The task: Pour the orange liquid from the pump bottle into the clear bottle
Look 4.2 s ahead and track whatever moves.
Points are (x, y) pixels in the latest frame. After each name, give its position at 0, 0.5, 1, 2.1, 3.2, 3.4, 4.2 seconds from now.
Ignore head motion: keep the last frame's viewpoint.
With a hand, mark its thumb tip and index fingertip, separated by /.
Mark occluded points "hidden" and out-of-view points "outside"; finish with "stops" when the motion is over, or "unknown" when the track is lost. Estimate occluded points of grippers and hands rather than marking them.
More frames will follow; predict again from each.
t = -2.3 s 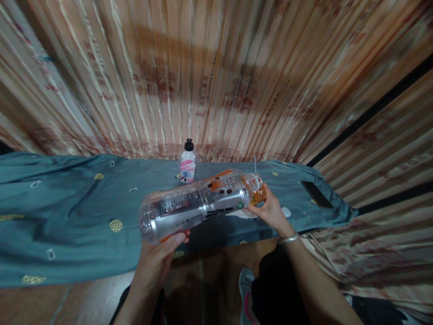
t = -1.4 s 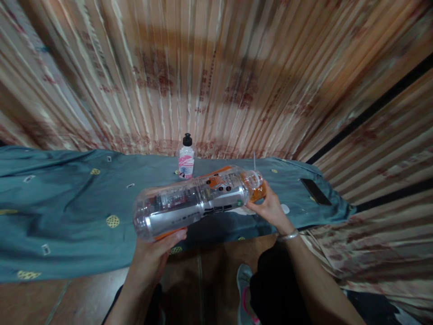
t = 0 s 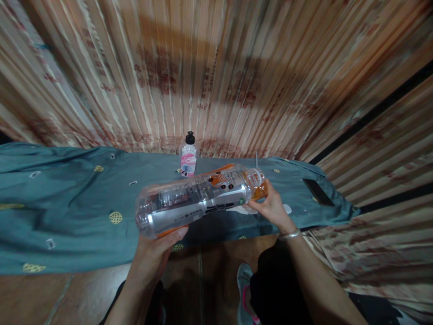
left hand: (188, 226)/(176, 204) (189, 224)/(177, 204) (190, 224)/(178, 208) (189, 224)/(178, 206) (188, 224)/(175, 219) stops

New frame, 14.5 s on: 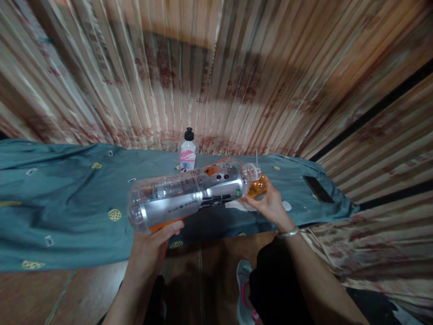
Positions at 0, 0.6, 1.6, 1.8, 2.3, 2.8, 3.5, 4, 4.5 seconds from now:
left hand: (184, 218)/(170, 211) (183, 219)/(167, 213) (182, 219)/(169, 206) (181, 219)/(168, 212) (182, 218)/(168, 212) (180, 219)/(167, 216) (179, 216)/(165, 215) (178, 214)/(165, 214) (177, 213)/(164, 215)

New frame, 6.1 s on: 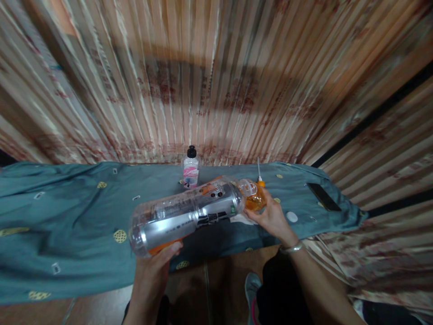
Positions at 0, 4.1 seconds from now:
left hand: (182, 238)/(170, 236) (175, 239)/(160, 234)

